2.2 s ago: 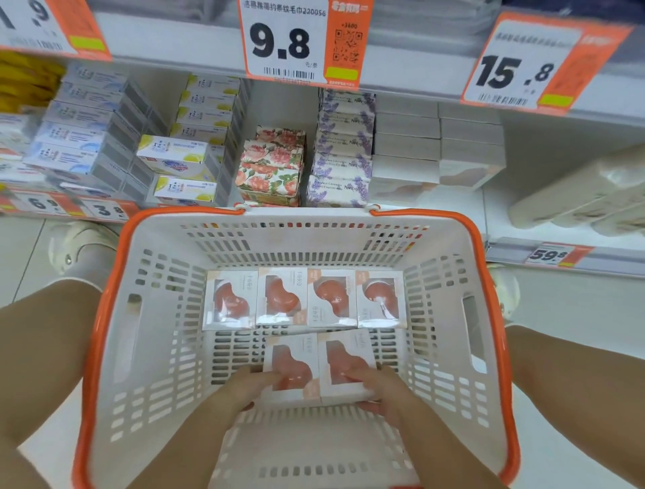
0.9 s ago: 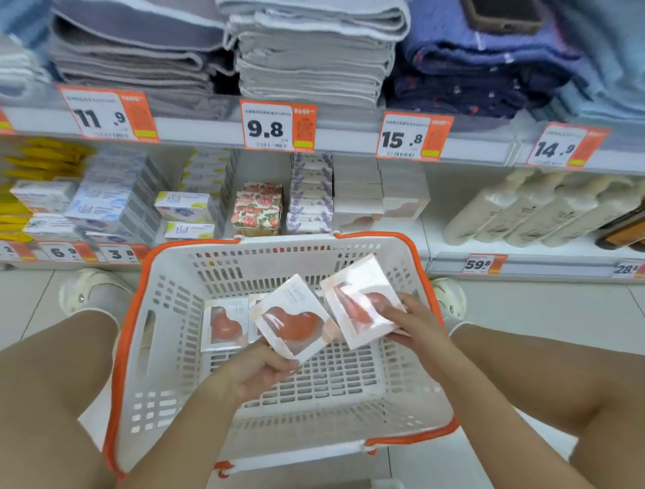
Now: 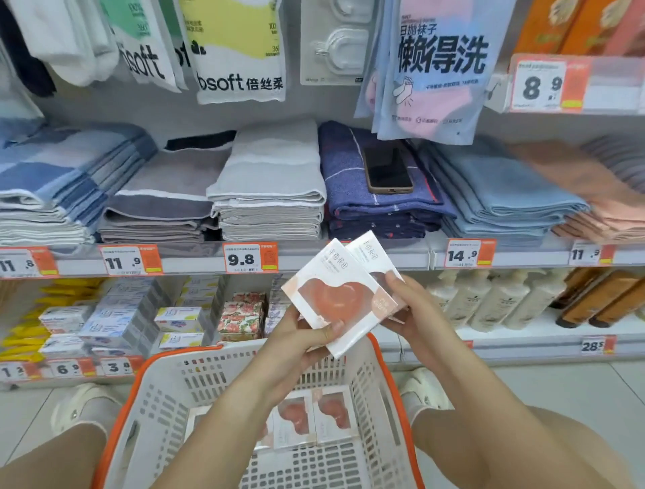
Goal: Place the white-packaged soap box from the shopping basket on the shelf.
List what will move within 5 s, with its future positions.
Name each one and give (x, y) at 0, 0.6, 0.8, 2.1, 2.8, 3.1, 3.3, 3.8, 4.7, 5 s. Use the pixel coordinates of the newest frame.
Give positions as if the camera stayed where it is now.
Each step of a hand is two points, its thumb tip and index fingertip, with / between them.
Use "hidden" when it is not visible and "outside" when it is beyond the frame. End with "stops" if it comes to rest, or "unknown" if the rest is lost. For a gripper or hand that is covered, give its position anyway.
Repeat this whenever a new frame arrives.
white soap box with red window: (339, 297) (334, 310) (343, 323) (372, 321) stops
white soap box with red window: (375, 264) (356, 278) (359, 285) (367, 304) stops
white soap box with red window: (293, 418) (293, 418) (293, 418) (293, 418) (293, 418) (293, 418) (293, 418) (296, 356) (291, 388) (283, 400)
white soap box with red window: (334, 412) (334, 412) (334, 412) (334, 412) (334, 412) (334, 412) (333, 412) (336, 430) (337, 452) (322, 458)
left hand: (342, 328)/(333, 299) (345, 327)/(347, 307) (356, 336)/(348, 312) (295, 352)/(290, 313) (276, 355)/(279, 331) (255, 424)/(255, 408) (285, 436)/(283, 391) (300, 451)/(289, 396) (299, 468)/(300, 435) (297, 480)/(290, 453)
right hand: (383, 274)/(369, 276) (360, 287)/(349, 302) (352, 325)/(347, 317) (383, 329)/(378, 292) (347, 332)/(338, 325) (329, 431)/(330, 410) (333, 430)/(348, 419) (335, 444)/(340, 453) (331, 451)/(349, 466) (320, 438)/(351, 458)

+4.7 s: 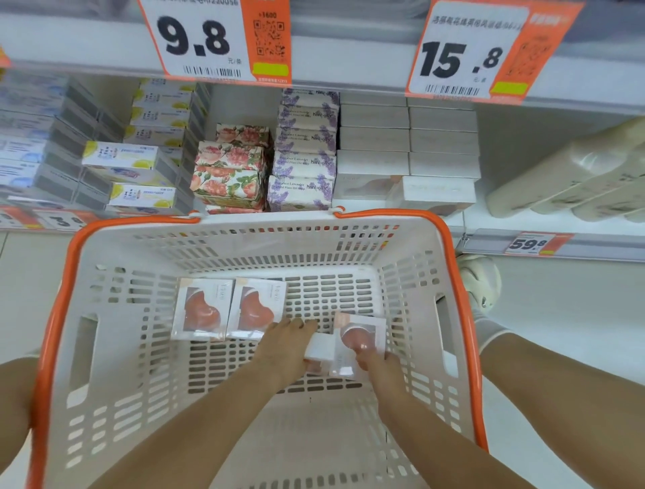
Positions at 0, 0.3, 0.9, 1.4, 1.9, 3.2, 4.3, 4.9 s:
white soap box with red window: (316, 354) (304, 365) (284, 382) (281, 380) (266, 380) (325, 362) (275, 291) (392, 170)
white soap box with red window: (359, 344) (341, 347) (324, 368) (318, 364) (327, 336) (415, 397) (488, 343) (567, 241)
left hand: (313, 359)/(316, 323) (311, 375)/(303, 342) (285, 391)/(285, 355) (278, 388)/(283, 346) (271, 365)/(266, 345) (307, 323)/(322, 317) (274, 305)/(262, 249) (380, 185)/(382, 143)
right hand: (353, 348)/(370, 354) (341, 333)/(373, 346) (328, 362)/(334, 366) (332, 348)/(326, 360) (332, 335)/(341, 316) (408, 388)/(390, 344) (558, 333)/(539, 313) (579, 224)/(588, 186)

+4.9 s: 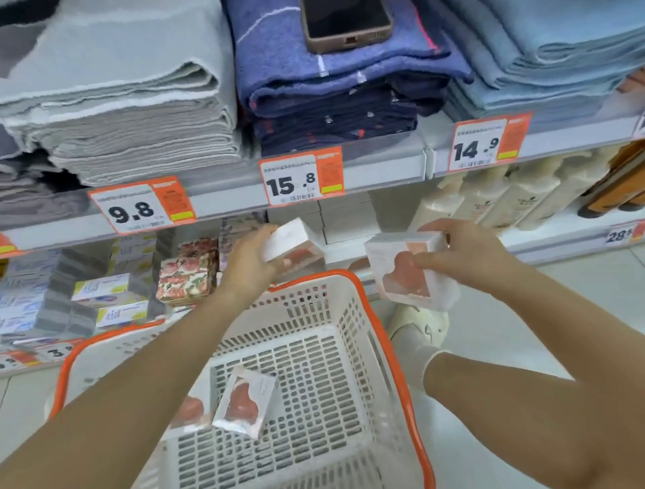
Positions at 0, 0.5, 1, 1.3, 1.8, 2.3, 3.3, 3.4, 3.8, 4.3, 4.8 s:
white soap box with red window: (349, 254) (349, 254) (349, 254) (349, 254) (376, 247) (369, 249) (354, 254) stops
white soap box with red window: (293, 248) (306, 252) (317, 254) (312, 257) (301, 264) stops
white soap box with red window: (408, 268) (416, 279) (408, 276) (406, 278) (441, 276) (432, 270) (296, 227) stops
white soap box with red window: (188, 406) (188, 406) (188, 406) (188, 406) (188, 406) (188, 406) (188, 406) (188, 406) (188, 406) (185, 400) (226, 428)
white soap box with red window: (245, 402) (245, 402) (245, 402) (245, 402) (245, 402) (245, 402) (245, 402) (245, 402) (245, 402) (247, 399) (274, 416)
left hand: (288, 260)/(283, 232) (304, 260)/(299, 231) (316, 269)/(314, 241) (321, 266)/(304, 242) (388, 251)/(386, 228) (403, 234)/(400, 215) (288, 233)/(285, 200) (288, 238)/(274, 203) (202, 359)/(200, 335) (181, 391)/(172, 403) (216, 425)/(208, 434)
right hand: (405, 256)/(415, 228) (421, 264)/(424, 238) (422, 278)/(414, 248) (417, 281)/(413, 253) (459, 279)/(447, 252) (441, 278)/(436, 247) (376, 250)/(375, 246) (371, 256)/(371, 251) (334, 379)/(335, 364) (260, 402)/(272, 378) (265, 415)/(274, 414)

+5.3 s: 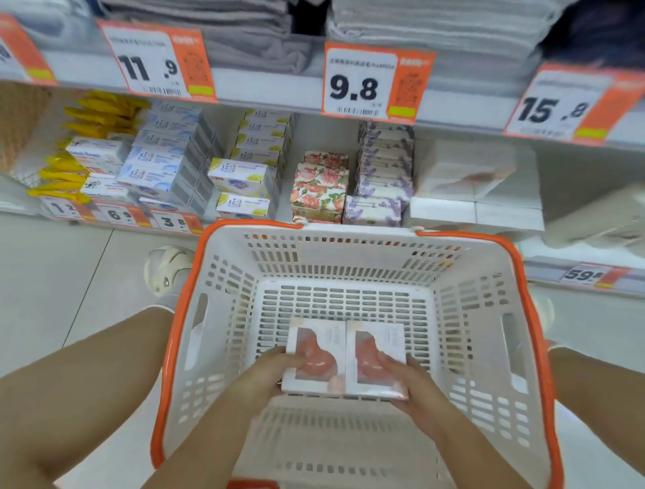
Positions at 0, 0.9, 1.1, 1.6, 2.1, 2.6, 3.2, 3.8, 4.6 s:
white soap box with red window: (315, 356) (418, 316) (476, 321) (507, 325) (503, 220) (492, 191) (491, 191) (482, 185) (479, 186)
white soap box with red window: (376, 359) (510, 316) (561, 334) outside (644, 221) (582, 204) (566, 200) (551, 196) (549, 196)
left hand: (312, 360)/(316, 358) (387, 281)/(375, 243) (406, 274)/(415, 261) (433, 300)/(444, 292) (452, 230)/(438, 201) (439, 199)/(433, 164) (443, 200)/(430, 169) (440, 194)/(423, 163) (450, 203)/(427, 170)
right hand: (373, 354)/(381, 350) (527, 290)/(506, 270) (574, 271)/(542, 286) outside outside (588, 214)/(597, 182) (579, 210)/(581, 175) (567, 202)/(569, 168) (550, 204)/(580, 161)

